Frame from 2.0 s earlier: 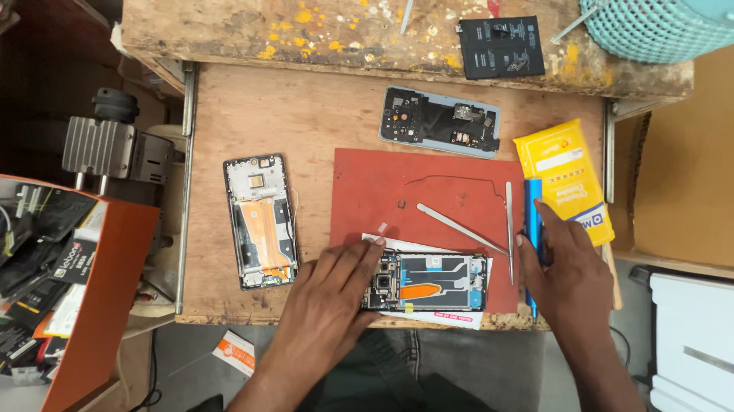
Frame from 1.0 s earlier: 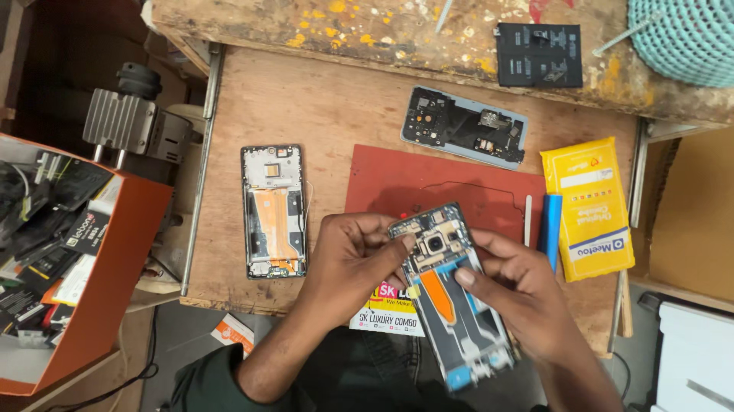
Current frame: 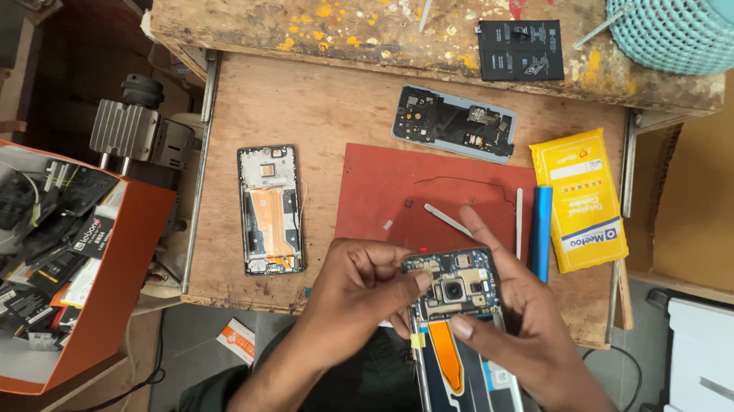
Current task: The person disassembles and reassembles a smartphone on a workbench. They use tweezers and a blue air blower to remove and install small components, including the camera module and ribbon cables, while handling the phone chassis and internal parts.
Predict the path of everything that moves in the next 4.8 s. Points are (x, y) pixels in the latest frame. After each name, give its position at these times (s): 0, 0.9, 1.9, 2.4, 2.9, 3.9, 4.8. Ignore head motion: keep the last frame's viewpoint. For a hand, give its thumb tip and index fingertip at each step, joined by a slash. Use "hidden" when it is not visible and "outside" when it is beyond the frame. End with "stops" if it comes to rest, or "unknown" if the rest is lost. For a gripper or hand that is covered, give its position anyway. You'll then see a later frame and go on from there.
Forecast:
phone chassis with motherboard and camera: (461, 334) (468, 330) (464, 334) (462, 334) (450, 325) (429, 324) (426, 324)
left hand: (425, 277)/(438, 273) (424, 316)/(441, 295) (418, 295)/(426, 293) (419, 299)/(425, 291) (428, 311)/(424, 293) (438, 299)/(428, 292) (432, 299)/(422, 292)
right hand: (454, 325)/(466, 220) (447, 319)/(464, 249) (454, 332)/(467, 240) (457, 321)/(466, 259) (451, 327)/(469, 275) (436, 332)/(446, 279) (432, 331)/(438, 282)

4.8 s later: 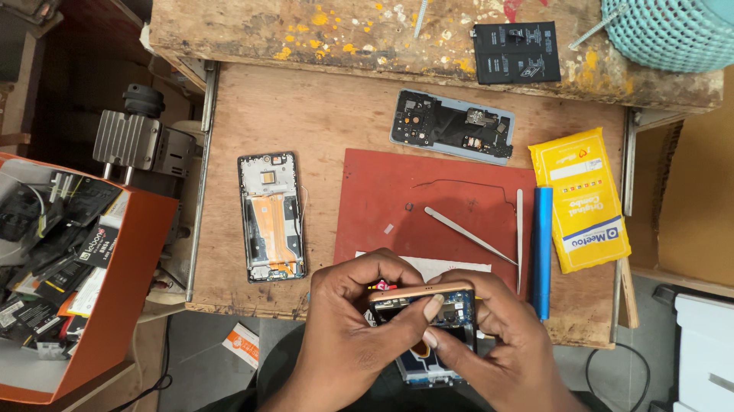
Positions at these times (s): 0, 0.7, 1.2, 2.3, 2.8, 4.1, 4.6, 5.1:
phone chassis with motherboard and camera: (427, 331) (468, 345) (494, 328) (457, 319) (430, 297) (421, 286) (413, 281) (419, 278)
left hand: (431, 306)/(422, 300) outside/(467, 401) outside (377, 304)/(359, 266) (377, 335)/(373, 256) (311, 270)/(298, 244) (258, 233)/(234, 232) (246, 231)/(239, 220)
right hand: (433, 337)/(438, 288) (477, 382)/(482, 343) (512, 408)/(513, 385) (500, 346)/(496, 290) (453, 305)/(455, 267) (442, 333)/(453, 263) (424, 314)/(419, 279) (388, 283)/(380, 257)

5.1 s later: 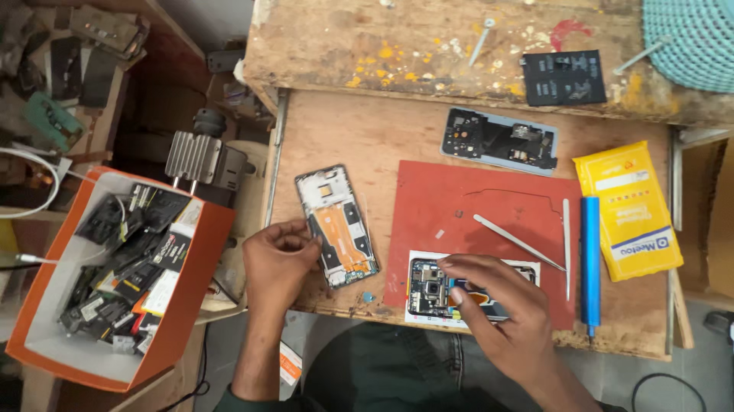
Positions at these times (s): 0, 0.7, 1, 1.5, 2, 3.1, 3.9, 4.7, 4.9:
phone display frame with silver inner plate: (336, 225) (353, 184) (361, 210) (366, 232) (379, 251) (393, 264) (396, 314) (395, 301) (390, 301)
left hand: (317, 240)/(310, 229) (357, 224)/(345, 203) (335, 226)/(368, 156) (337, 235)/(389, 161) (343, 260)/(386, 168) (301, 298)/(408, 185) (479, 355)/(408, 245) (465, 316)/(384, 225) (445, 305)/(388, 217)
right hand: (457, 292)/(451, 267) (411, 229)/(405, 196) (429, 243)/(415, 221) (430, 236)/(415, 238) (460, 248)/(459, 228) (483, 287)/(495, 263) (433, 318)/(431, 318) (459, 289)/(446, 281) (455, 286)/(445, 279)

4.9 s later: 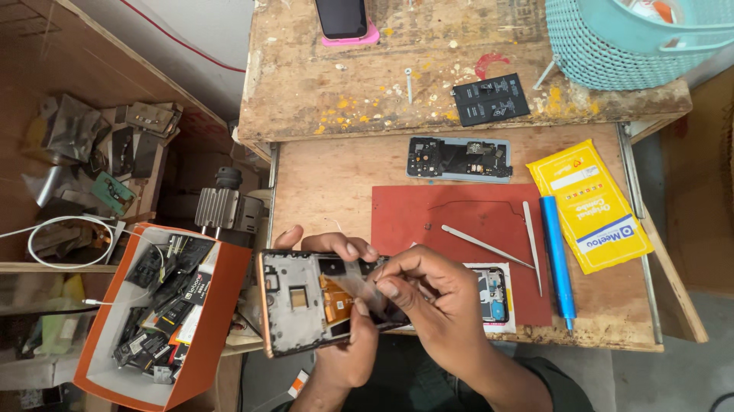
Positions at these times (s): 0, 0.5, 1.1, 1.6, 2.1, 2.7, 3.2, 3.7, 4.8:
phone display frame with silver inner plate: (327, 300) (298, 311) (315, 286) (331, 278) (347, 289) (359, 301) (362, 315) (278, 302) (290, 327)
clear plastic film: (361, 290) (332, 285) (363, 260) (370, 270) (380, 277) (384, 270) (389, 271) (493, 213) (385, 236)
left hand: (366, 297)/(299, 228) (333, 294)/(256, 245) (347, 298)/(303, 221) (362, 275)/(329, 221) (379, 295)/(362, 255) (376, 298)/(364, 250) (382, 299)/(366, 257) (300, 292)/(252, 242) (299, 319)/(271, 276)
right hand: (387, 283)/(383, 279) (354, 336)/(362, 309) (386, 254)/(389, 257) (390, 286)/(395, 247) (375, 277)/(377, 271) (390, 255)/(382, 263) (405, 253)/(395, 257) (521, 188)/(508, 192) (391, 251)/(389, 211)

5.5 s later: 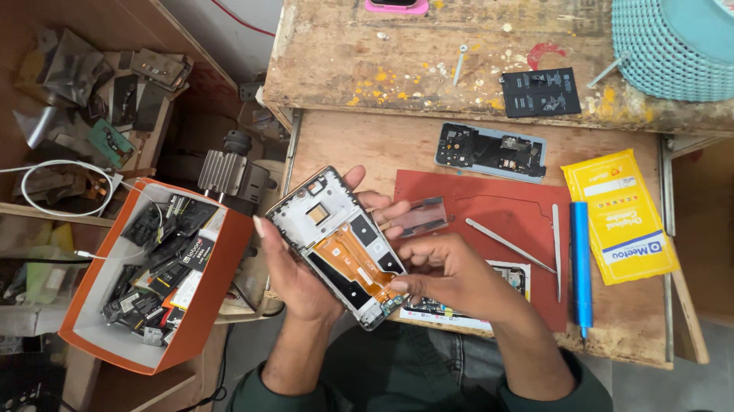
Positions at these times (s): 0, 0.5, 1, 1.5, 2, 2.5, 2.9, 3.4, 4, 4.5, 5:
phone display frame with silver inner plate: (338, 246) (348, 235) (335, 235) (333, 237) (333, 235) (343, 238) (343, 238) (347, 240) (360, 243) (356, 239) (348, 232)
orange flex cable with small board and white wire: (367, 261) (374, 252) (368, 255) (365, 258) (365, 255) (372, 252) (371, 253) (375, 254) (411, 258) (460, 246) (466, 219)
left hand: (250, 221)/(355, 171) (273, 220)/(370, 162) (260, 227)/(361, 167) (255, 225)/(357, 168) (263, 225)/(358, 168) (284, 214)/(370, 173) (284, 210)/(370, 176) (290, 211)/(373, 176) (312, 217)/(384, 181) (307, 212)/(379, 178) (295, 211)/(354, 174)
right hand: (396, 283)/(390, 276) (412, 263)/(393, 271) (415, 281)/(390, 281) (412, 301)/(391, 267) (394, 310)/(390, 257) (395, 279)/(403, 253) (396, 288)/(395, 262) (408, 276)/(399, 265) (438, 268)/(434, 254) (482, 257)/(481, 248) (493, 230)/(493, 221)

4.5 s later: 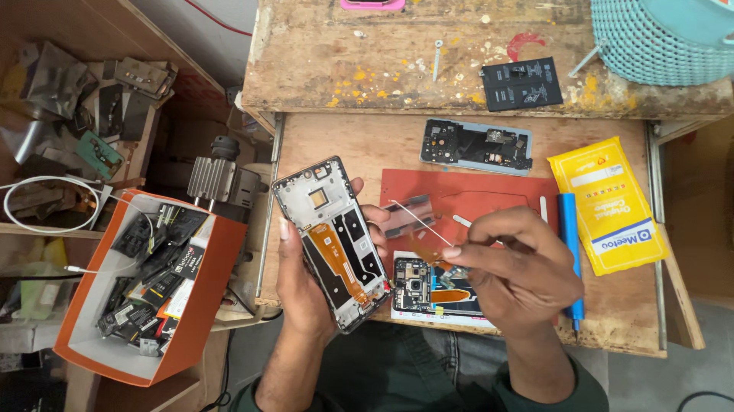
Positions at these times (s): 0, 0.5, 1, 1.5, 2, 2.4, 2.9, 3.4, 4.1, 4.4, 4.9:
phone display frame with silver inner plate: (333, 244) (326, 236) (304, 236) (317, 240) (319, 242) (366, 255) (390, 266) (328, 245) (348, 253) (341, 251) (334, 250)
orange flex cable with small board and white wire: (430, 246) (437, 217) (421, 213) (432, 212) stops
left hand: (279, 220)/(354, 180) (269, 219)/(331, 178) (235, 227)/(297, 174) (248, 230)/(319, 171) (253, 237)/(322, 172) (321, 247)/(384, 220) (360, 266)/(395, 234) (272, 235)/(362, 211) (299, 235)/(366, 213) (289, 227)/(371, 209) (281, 231)/(349, 195)
right hand: (460, 254)/(455, 245) (471, 226)/(467, 217) (454, 223)/(431, 213) (444, 238)/(436, 215) (414, 278)/(410, 261) (392, 272)/(393, 245) (394, 269)/(401, 261) (395, 295)/(404, 293) (377, 293)/(366, 272) (380, 299)/(384, 285) (375, 299)/(375, 281)

